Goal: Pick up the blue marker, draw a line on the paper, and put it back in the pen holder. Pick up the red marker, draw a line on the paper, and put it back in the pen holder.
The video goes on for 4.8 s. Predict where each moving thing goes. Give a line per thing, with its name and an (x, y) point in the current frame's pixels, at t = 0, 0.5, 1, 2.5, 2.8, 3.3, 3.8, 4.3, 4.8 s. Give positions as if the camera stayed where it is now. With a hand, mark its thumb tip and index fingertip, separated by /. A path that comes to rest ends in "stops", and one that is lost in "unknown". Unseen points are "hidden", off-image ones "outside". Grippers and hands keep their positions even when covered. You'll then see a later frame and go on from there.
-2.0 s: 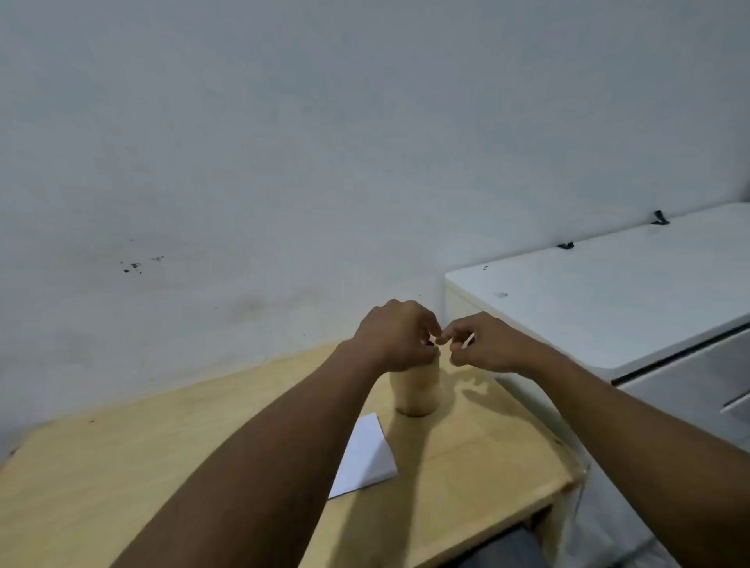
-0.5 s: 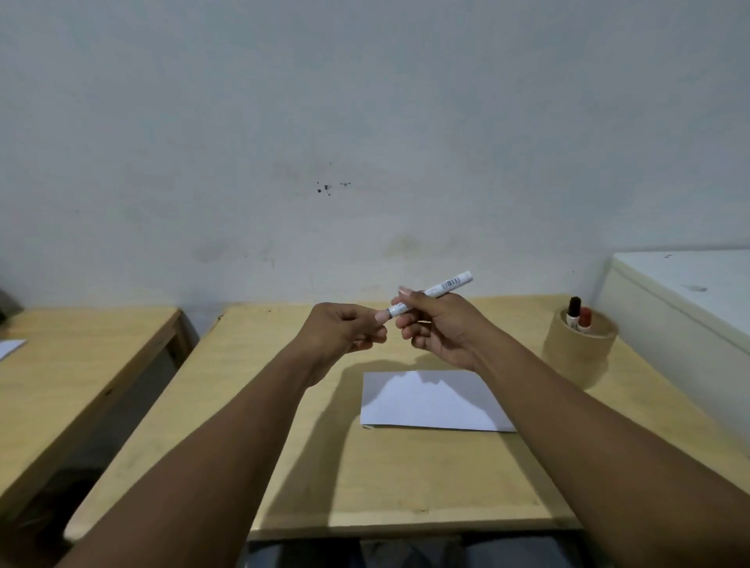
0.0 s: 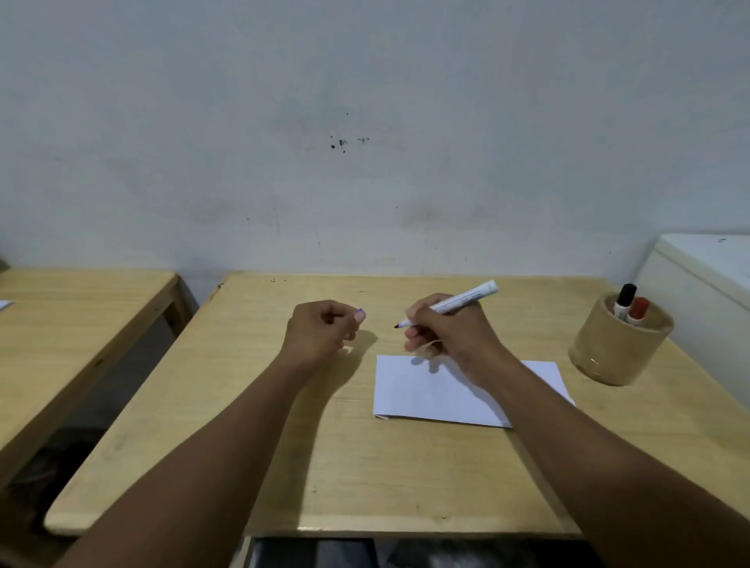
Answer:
blue marker: (448, 305) (419, 338) (423, 334) (694, 236) (657, 259) (664, 269) (646, 318) (627, 312) (627, 312)
red marker: (635, 315) (635, 315) (635, 315) (635, 315) (635, 315) (635, 315) (631, 315) (618, 232) (477, 235)
blue marker cap: (359, 312) (351, 331) (353, 332) (624, 223) (624, 223) (670, 230) (646, 308) (629, 305) (629, 305)
red marker cap: (639, 308) (639, 308) (639, 308) (639, 308) (639, 308) (639, 308) (634, 309) (599, 184) (424, 230)
left hand: (364, 316)/(359, 324) (359, 333)/(355, 336) (359, 334)/(355, 336) (626, 226)/(625, 228) (630, 228)/(624, 229) (678, 239)/(665, 236) (629, 317)/(634, 306) (603, 184)/(586, 198) (425, 221)/(426, 236)
right hand: (411, 314)/(410, 317) (383, 352)/(389, 358) (386, 343)/(392, 352) (705, 237)/(702, 245) (690, 273)/(690, 260) (644, 294)/(651, 289) (654, 330)/(642, 314) (612, 247)/(613, 233) (510, 208)/(476, 230)

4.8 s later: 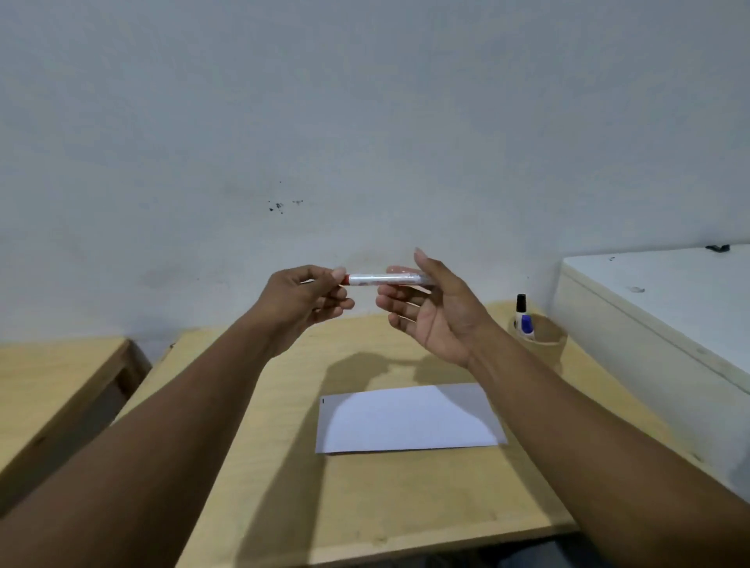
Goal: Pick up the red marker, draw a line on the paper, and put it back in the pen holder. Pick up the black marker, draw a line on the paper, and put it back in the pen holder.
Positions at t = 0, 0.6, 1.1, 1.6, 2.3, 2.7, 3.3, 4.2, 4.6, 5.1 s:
red marker: (387, 280) (392, 315) (363, 369) (361, 375) (444, 295) (517, 292) (522, 271) (537, 332) stops
black marker: (520, 315) (520, 315) (520, 315) (520, 315) (520, 315) (520, 315) (520, 315) (522, 310) (479, 247) (358, 291)
red marker cap: (343, 280) (290, 346) (297, 382) (300, 382) (364, 305) (466, 297) (501, 259) (536, 326) stops
black marker cap: (521, 303) (521, 303) (521, 303) (521, 303) (521, 303) (521, 303) (521, 303) (483, 258) (463, 233) (313, 306)
left hand: (343, 272)/(347, 284) (289, 341)/(289, 351) (293, 380)/(291, 390) (293, 381)/(289, 390) (359, 304)/(364, 307) (460, 294)/(461, 299) (494, 251)/(492, 260) (520, 310)/(520, 302) (467, 224)/(446, 232) (315, 291)/(321, 315)
right hand: (406, 256)/(385, 275) (370, 314)/(360, 321) (336, 382)/(340, 387) (332, 390)/(339, 393) (423, 286)/(419, 295) (487, 281)/(482, 295) (540, 272)/(543, 272) (563, 312)/(550, 308) (483, 255)/(481, 253) (363, 282)/(356, 288)

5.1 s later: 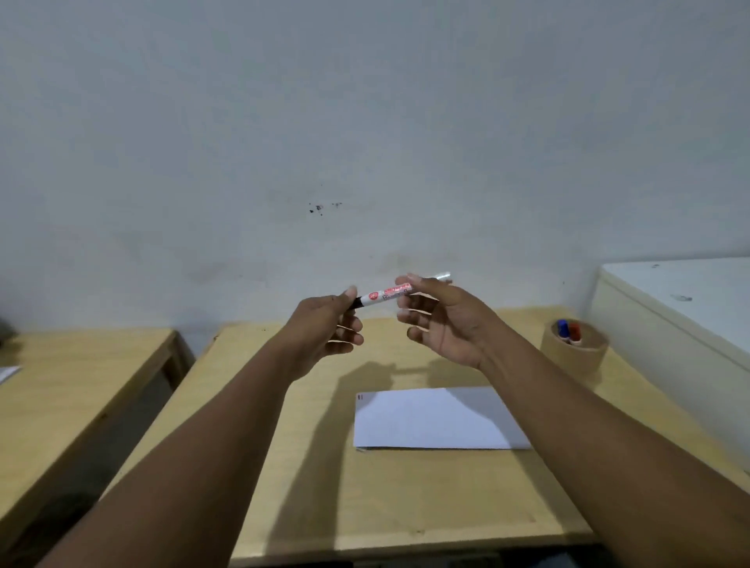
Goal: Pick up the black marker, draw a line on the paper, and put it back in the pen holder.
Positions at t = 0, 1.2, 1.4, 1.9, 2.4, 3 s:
black marker: (398, 290) (402, 371) (402, 373) (405, 368) (482, 297) (560, 288)
black marker cap: (355, 303) (332, 375) (333, 377) (334, 378) (404, 307) (507, 289)
left hand: (357, 290)/(361, 313) (334, 380)/(322, 383) (335, 381)/(324, 381) (338, 382)/(326, 381) (398, 308)/(398, 311) (503, 289)/(502, 295)
right hand: (404, 281)/(397, 287) (378, 381)/(380, 387) (375, 388)/(383, 391) (382, 378)/(382, 383) (453, 292)/(454, 301) (522, 276)/(524, 288)

